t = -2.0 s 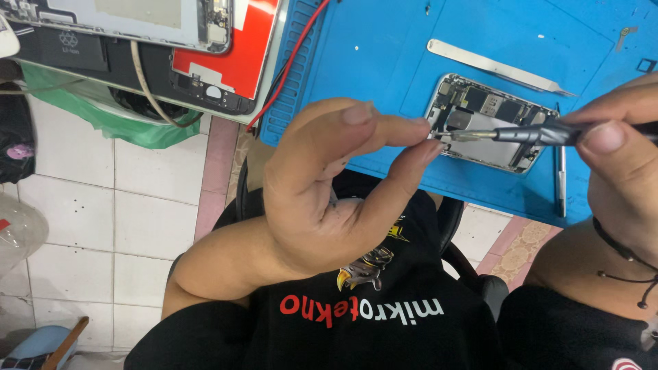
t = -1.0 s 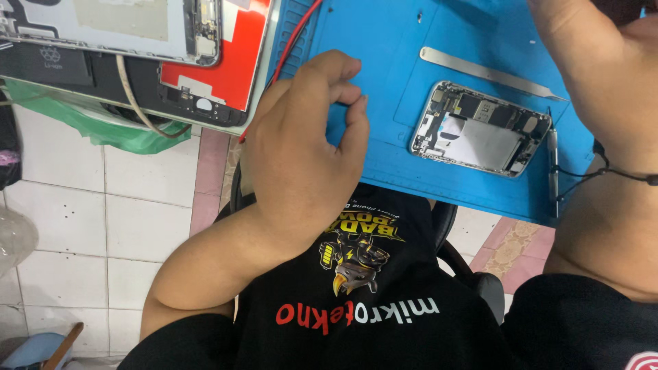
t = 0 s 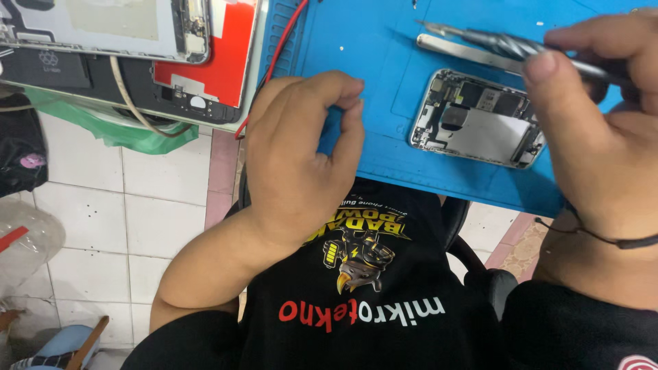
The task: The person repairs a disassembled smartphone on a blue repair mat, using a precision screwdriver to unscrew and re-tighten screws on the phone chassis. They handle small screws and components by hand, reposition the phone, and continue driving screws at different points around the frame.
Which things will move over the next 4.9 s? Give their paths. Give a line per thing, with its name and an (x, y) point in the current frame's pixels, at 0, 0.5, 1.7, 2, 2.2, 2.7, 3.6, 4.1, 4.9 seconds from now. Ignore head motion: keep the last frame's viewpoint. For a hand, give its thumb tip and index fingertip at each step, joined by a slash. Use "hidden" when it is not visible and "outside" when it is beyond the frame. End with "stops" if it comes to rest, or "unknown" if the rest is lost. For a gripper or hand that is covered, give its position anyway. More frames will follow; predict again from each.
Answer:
silver-grey precision screwdriver: (524, 50) (477, 2) (541, 181) (538, 187) (534, 185) (518, 204) (454, 251) (445, 245) (517, 184)
left hand: (356, 106)/(356, 84) (359, 97)/(354, 84) (413, 184)/(394, 112) (413, 193)/(399, 127) (417, 193)/(403, 126) (422, 220)/(387, 124) (389, 270)/(363, 196) (393, 267)/(372, 206) (404, 183)/(365, 114)
right hand: (547, 95)/(563, 74) (521, 29)/(543, 15) (555, 198)/(575, 182) (552, 202)/(575, 179) (548, 202)/(564, 181) (535, 211)/(548, 189) (479, 255)/(468, 235) (475, 249)/(466, 235) (523, 199)/(534, 181)

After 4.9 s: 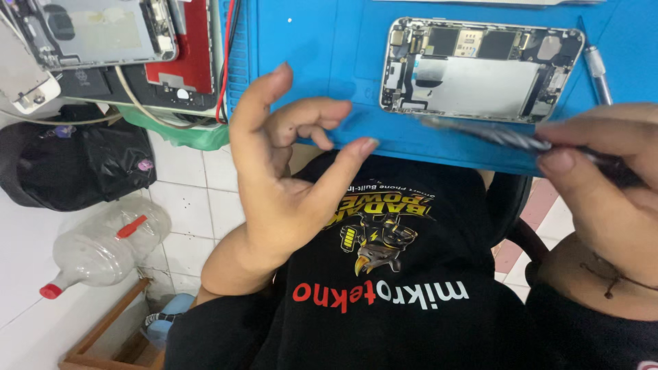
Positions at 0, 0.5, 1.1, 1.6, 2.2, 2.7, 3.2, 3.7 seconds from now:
silver-grey precision screwdriver: (524, 142) (484, 101) (475, 103) (470, 101) (470, 100) (477, 94) (483, 89) (535, 82)
left hand: (368, 150)/(286, 79) (383, 113)/(300, 37) (380, 114)/(296, 37) (377, 111)/(305, 38) (380, 110)/(317, 34) (380, 111)/(321, 38) (353, 118)/(289, 48) (298, 113)/(253, 88)
right hand: (533, 160)/(546, 136) (497, 112)/(513, 90) (486, 115)/(501, 92) (468, 125)/(494, 91) (464, 118)/(501, 98) (464, 110)/(503, 76) (487, 117)/(508, 91) (540, 118)/(548, 84)

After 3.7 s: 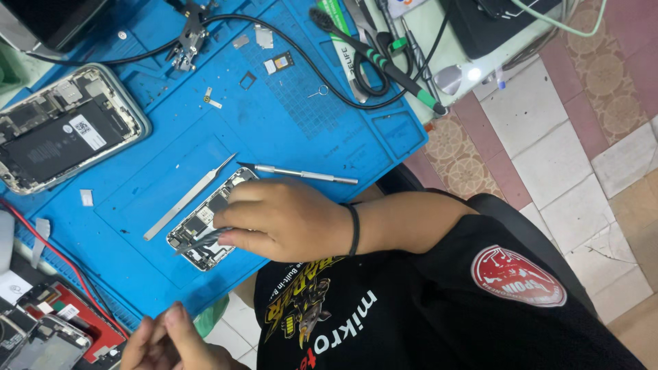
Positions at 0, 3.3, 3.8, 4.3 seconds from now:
silver-grey precision screwdriver: (208, 239) (152, 338) (154, 337) (159, 339)
left hand: (176, 307)/(144, 316) (159, 337)/(173, 318) (160, 336)/(175, 318) (164, 338)/(178, 320)

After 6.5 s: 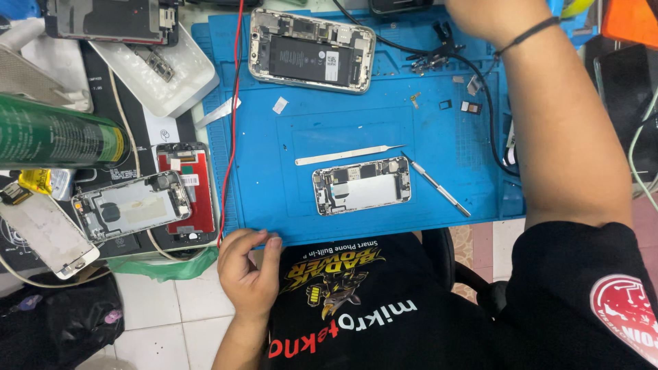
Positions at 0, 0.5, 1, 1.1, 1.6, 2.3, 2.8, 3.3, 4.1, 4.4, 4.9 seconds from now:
silver-grey precision screwdriver: hidden hidden (532, 3) (539, 17) (528, 31) (486, 53) (456, 171) (452, 178) (374, 210) (340, 190) (321, 210)
left hand: (277, 239)/(264, 234) (278, 236)/(266, 233) (279, 236)/(267, 233) (279, 236)/(268, 233) (278, 236)/(268, 235) (281, 236)/(271, 236) outside outside outside (288, 302)/(263, 287) (254, 253)/(236, 258)

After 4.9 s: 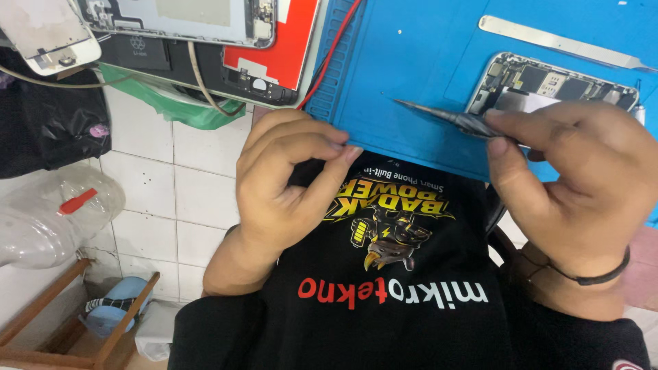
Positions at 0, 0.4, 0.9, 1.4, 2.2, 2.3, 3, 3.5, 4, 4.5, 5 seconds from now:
silver-grey precision screwdriver: (475, 124) (479, 120) (517, 155) (497, 174) (519, 208) (524, 206) (521, 207) (516, 205) (513, 208) stops
left hand: (352, 150)/(332, 150) (357, 142)/(335, 126) (398, 161)/(352, 91) (407, 168)/(376, 96) (443, 212)/(465, 125) (445, 212)/(468, 125) (449, 212)/(466, 121) (444, 215)/(458, 125) (449, 227)/(448, 135) (448, 228)/(435, 127) (448, 229)/(429, 121)
right hand: (494, 139)/(506, 129) (502, 141)/(510, 128) (539, 165)/(556, 157) (519, 187)/(537, 174) (543, 215)/(557, 193) (545, 215)/(559, 193) (544, 215)/(555, 192) (535, 210)/(547, 193) (532, 211)/(538, 193) stops

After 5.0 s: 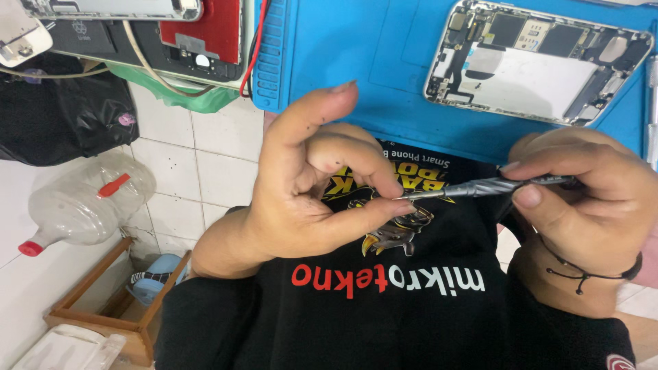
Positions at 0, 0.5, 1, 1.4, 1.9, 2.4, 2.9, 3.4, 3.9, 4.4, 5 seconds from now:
silver-grey precision screwdriver: (491, 187) (496, 186) (635, 129) (561, 106) (541, 103) (526, 100) (494, 97) (501, 93) (504, 93) (540, 99) (532, 93)
left hand: (399, 210)/(346, 88) (404, 224)/(343, 76) (445, 166)/(448, 110) (451, 157)/(442, 94) (453, 155)/(443, 90) (446, 154)/(442, 89) (442, 155)/(441, 91) stops
right hand: (512, 190)/(521, 167) (527, 192)/(537, 173) outside (604, 153)/(602, 110) (568, 141)/(559, 103) (560, 136)/(544, 103) (519, 145)/(542, 98) (517, 139)/(552, 107) (511, 137)/(556, 111) (550, 139)/(559, 106) (549, 127)/(556, 93)

